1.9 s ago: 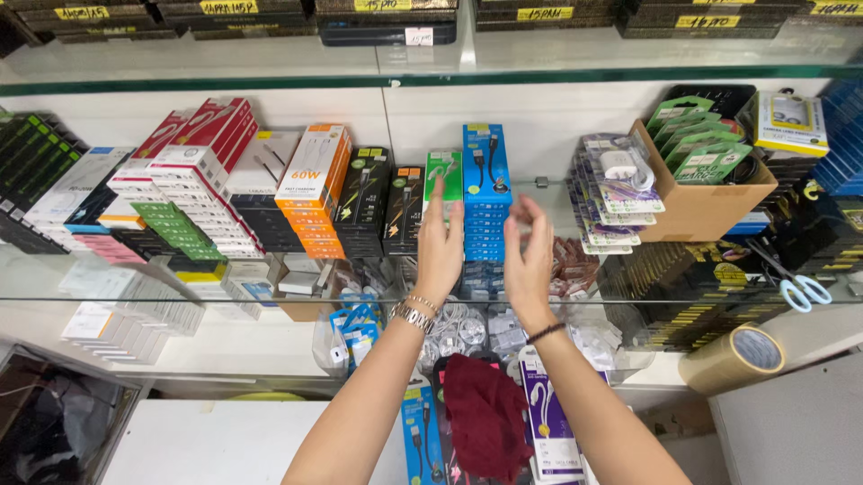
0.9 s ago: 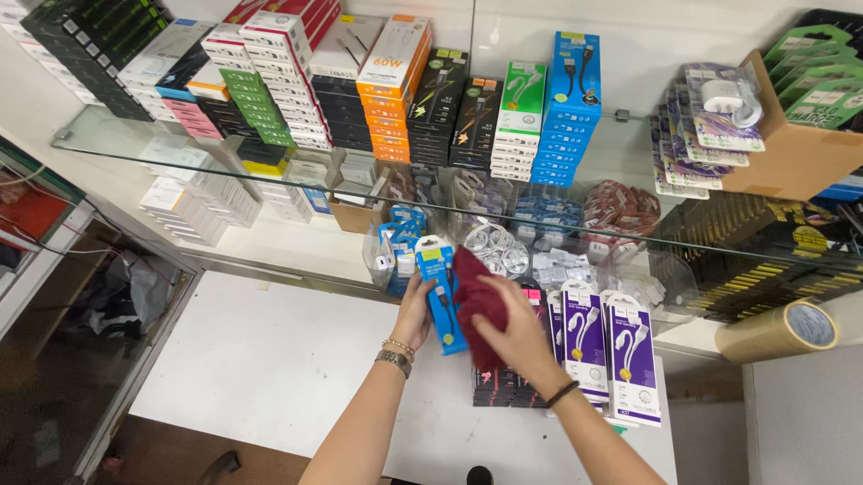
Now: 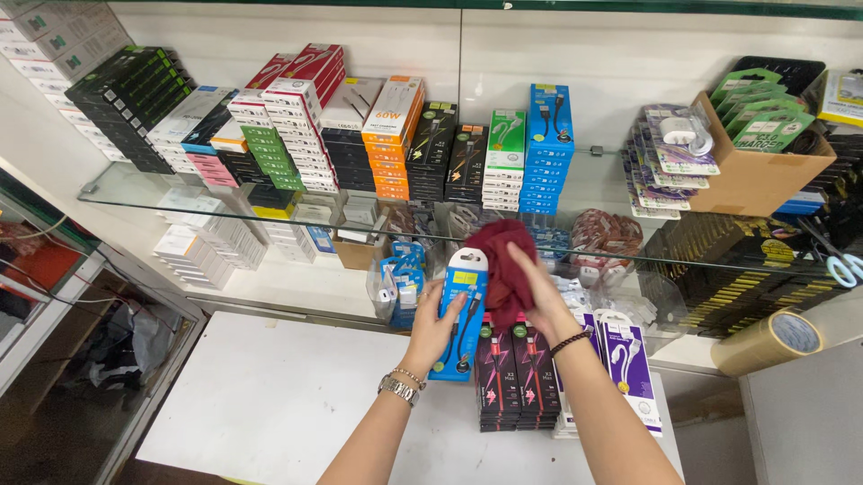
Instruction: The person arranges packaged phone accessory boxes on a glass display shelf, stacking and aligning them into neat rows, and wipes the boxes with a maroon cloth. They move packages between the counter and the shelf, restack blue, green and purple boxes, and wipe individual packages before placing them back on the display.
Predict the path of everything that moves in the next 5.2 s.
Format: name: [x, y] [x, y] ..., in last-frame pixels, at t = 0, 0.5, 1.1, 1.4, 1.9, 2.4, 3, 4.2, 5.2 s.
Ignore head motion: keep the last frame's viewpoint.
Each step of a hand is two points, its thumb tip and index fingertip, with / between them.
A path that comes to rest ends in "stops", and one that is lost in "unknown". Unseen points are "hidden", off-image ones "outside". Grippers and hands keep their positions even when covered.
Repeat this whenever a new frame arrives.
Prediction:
maroon cloth: [504, 269] [460, 295] [440, 341] [448, 372] [448, 372] [448, 372] [448, 372] [427, 363] [515, 316]
blue cable box: [458, 318] [432, 275] [378, 294] [455, 262] [553, 110] [548, 113] [553, 104] stops
black and pink cable box: [496, 370] [496, 370] [496, 370] [496, 370] [496, 370] [496, 370] [496, 370] [370, 332] [463, 344]
left hand: [464, 296]/[454, 285] [411, 259]/[411, 249] [346, 288]/[362, 283] [440, 250]/[433, 247] [520, 129]/[499, 119] [531, 143]/[516, 125] [476, 248]/[478, 248] [346, 304]/[377, 303] [463, 315]/[475, 318]
right hand: [505, 252]/[501, 240] [448, 293]/[455, 265] [432, 340]/[445, 321] [493, 284]/[485, 266] [552, 141]/[578, 123] [549, 146]/[566, 132] [570, 247]/[556, 244] [432, 363]/[450, 341] [521, 285]/[518, 279]

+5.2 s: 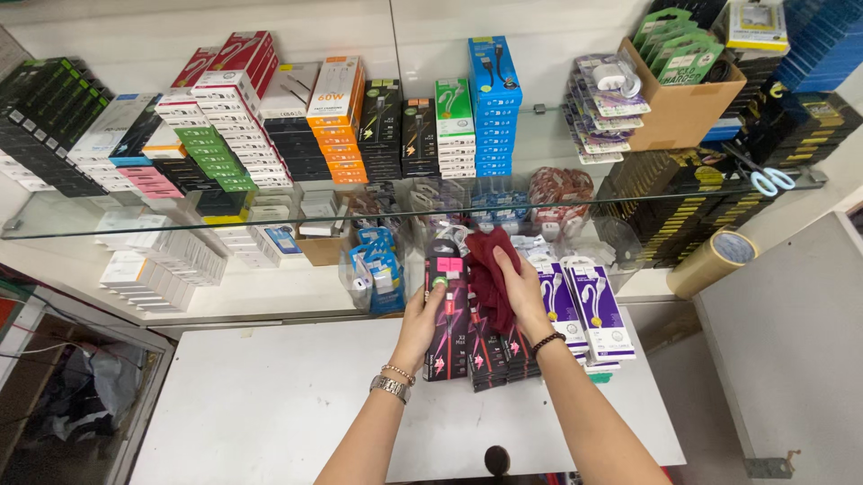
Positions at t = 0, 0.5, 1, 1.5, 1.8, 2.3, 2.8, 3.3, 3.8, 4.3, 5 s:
maroon cloth: [491, 276] [503, 292] [568, 257] [611, 293] [571, 274] [563, 227] [539, 239] [555, 300] stops
black and pink cable box: [446, 313] [414, 293] [416, 347] stops
purple and white cable box: [557, 307] [557, 307] [557, 307] [542, 298] [547, 255] [525, 278] [520, 257] [538, 222] [523, 140] [522, 138] [531, 142]
left hand: [442, 288]/[454, 289] [392, 268]/[390, 271] [444, 290]/[428, 276] [576, 298]/[563, 300] [523, 249]/[552, 251] [520, 273]/[519, 273] [502, 265]/[496, 260] [511, 203]/[484, 189] [499, 210]/[483, 193] [502, 222]/[487, 198] [554, 132]/[564, 144]
right hand: [492, 249]/[488, 244] [501, 286]/[506, 272] [579, 249]/[577, 240] [594, 283]/[612, 280] [550, 297]/[565, 277] [547, 216]/[543, 215] [525, 235]/[530, 220] [540, 255]/[535, 232] [510, 187]/[522, 157] [516, 196]/[511, 171] [586, 177]/[579, 178]

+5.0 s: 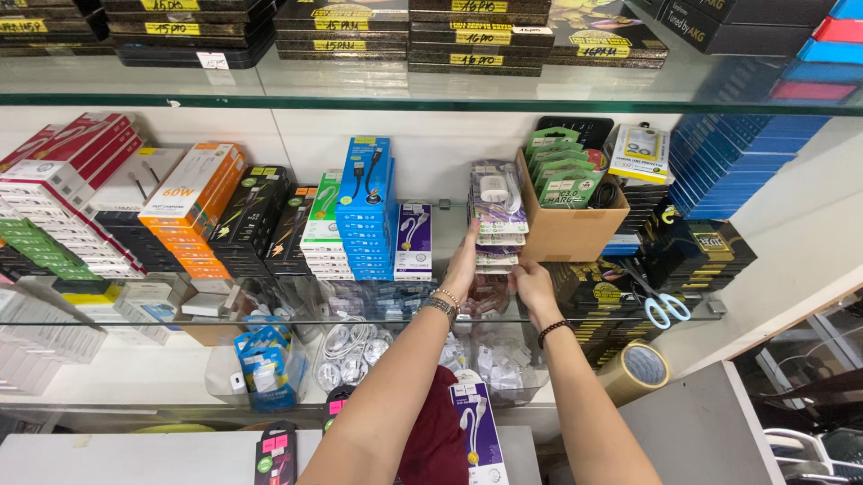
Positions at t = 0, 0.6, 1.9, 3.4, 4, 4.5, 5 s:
maroon cloth: [437, 431] [437, 431] [437, 431] [437, 431] [437, 431] [428, 419] [517, 386]
stack of charger blister packs: [496, 216] [492, 256] [222, 456] outside outside [171, 482] [171, 482]
left hand: [471, 221]/[488, 229] [451, 233]/[482, 256] [233, 421]/[272, 415] [189, 436]/[199, 428] [204, 434]/[169, 425] [376, 379]/[371, 363] [461, 396]/[428, 363]
right hand: [512, 263]/[506, 262] [532, 245]/[509, 262] [286, 415]/[283, 416] outside/[258, 448] [280, 438]/[296, 410] [423, 421]/[451, 355] [540, 353]/[535, 343]

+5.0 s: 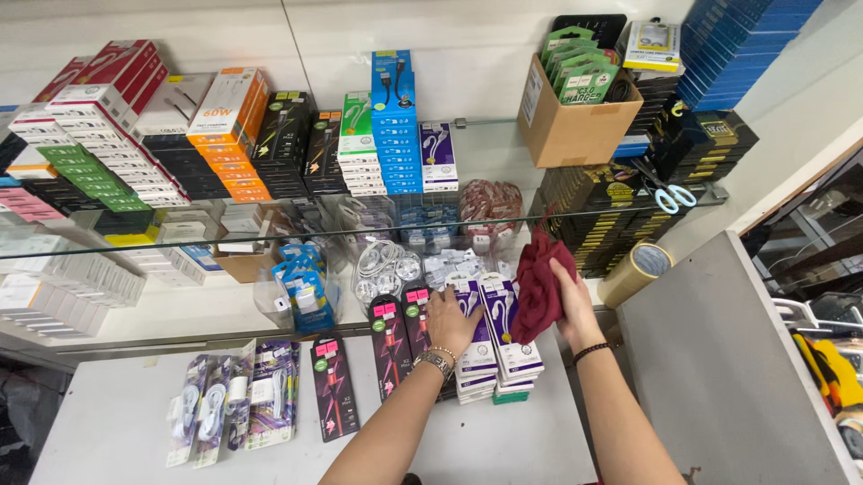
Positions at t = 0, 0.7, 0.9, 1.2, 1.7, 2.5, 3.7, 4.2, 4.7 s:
maroon cloth: [539, 283] [498, 204] [494, 216] [491, 188] [518, 235] [497, 214] [513, 288] [437, 306] [405, 299]
purple and white cable box: [473, 333] [473, 333] [473, 333] [473, 333] [473, 333] [473, 333] [465, 325] [436, 269] [395, 267]
left hand: [483, 309]/[450, 284] [462, 218]/[450, 197] [476, 198]/[467, 169] [480, 209]/[466, 178] [482, 208]/[467, 179] [467, 196]/[448, 162] [480, 335]/[431, 288] [430, 284]/[447, 278] [374, 277]/[418, 275]
right hand: [555, 263]/[549, 257] [482, 201]/[517, 162] [471, 220]/[477, 184] [474, 174]/[474, 150] [501, 225]/[512, 198] [487, 230]/[489, 202] [537, 255]/[540, 251] [435, 270]/[454, 245] [397, 301]/[407, 262]

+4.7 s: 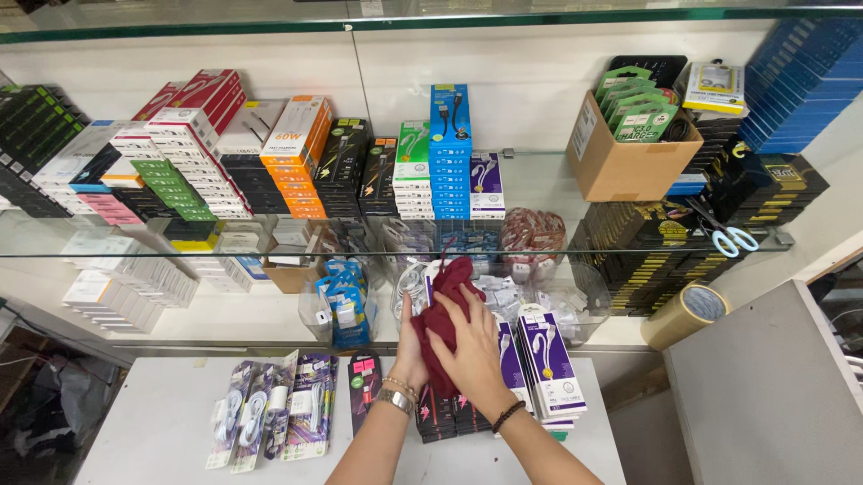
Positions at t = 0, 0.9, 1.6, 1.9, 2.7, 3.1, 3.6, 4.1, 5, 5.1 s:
maroon cloth: [446, 323] [489, 267] [469, 286] [457, 335] [469, 372] [469, 372] [459, 367] [577, 316] [520, 286] [526, 286]
purple and white cable box: [434, 290] [455, 288] [449, 303] [367, 283] [485, 194] [481, 186] [482, 173] stops
purple and white cable box: [511, 364] [511, 364] [511, 364] [511, 364] [511, 364] [511, 364] [511, 364] [500, 363] [485, 338] [475, 331]
left hand: [411, 297]/[453, 299] [459, 295]/[448, 274] [426, 270]/[424, 262] [347, 270]/[351, 270] [476, 239]/[458, 223] [472, 248]/[461, 230] [415, 306]/[421, 304] [522, 339]/[515, 332] [467, 297]/[499, 312] [472, 302]/[490, 309]
right hand: [434, 324]/[448, 285] [488, 253]/[501, 232] [453, 287]/[453, 267] [451, 342]/[455, 302] [492, 210]/[515, 184] [476, 213]/[495, 184] [452, 396]/[445, 347] [597, 301]/[602, 289] [518, 272]/[533, 241] [522, 262]/[524, 248]

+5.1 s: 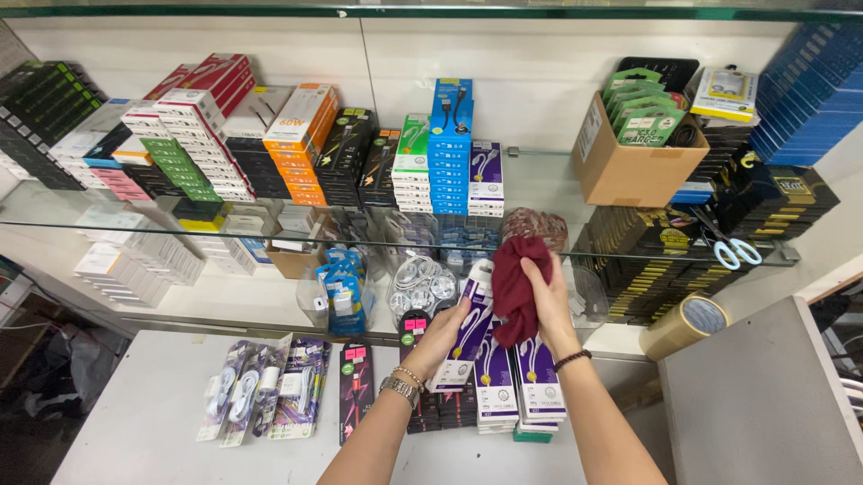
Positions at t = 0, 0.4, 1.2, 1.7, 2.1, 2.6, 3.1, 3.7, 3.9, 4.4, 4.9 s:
maroon cloth: [519, 286] [503, 286] [466, 365] [466, 365] [466, 365] [557, 324] [554, 349] [534, 360] [540, 358] [528, 299] [488, 301]
purple and white cable box: [465, 327] [455, 325] [485, 246] [486, 176] [485, 164] stops
purple and white cable box: [495, 375] [495, 375] [495, 375] [495, 375] [495, 375] [495, 375] [490, 386] [497, 401] [495, 383] [494, 360] [466, 306]
left hand: [468, 299]/[486, 307] [465, 303]/[464, 292] [458, 239]/[448, 227] [479, 234]/[469, 214] [441, 251]/[445, 245] [486, 337]/[462, 314] [504, 358]/[484, 320] [505, 369]/[485, 327] [509, 348]/[492, 314] [499, 310]/[490, 309] [477, 309]/[461, 287]
right hand: [519, 262]/[523, 248] [505, 265]/[505, 254] [502, 280]/[509, 249] [484, 219]/[503, 189] [451, 336]/[463, 294] [577, 318]/[572, 302] [581, 339]/[567, 330] [549, 347]/[544, 336] [559, 341]/[546, 335] [517, 282]/[535, 267] [492, 281]/[505, 260]

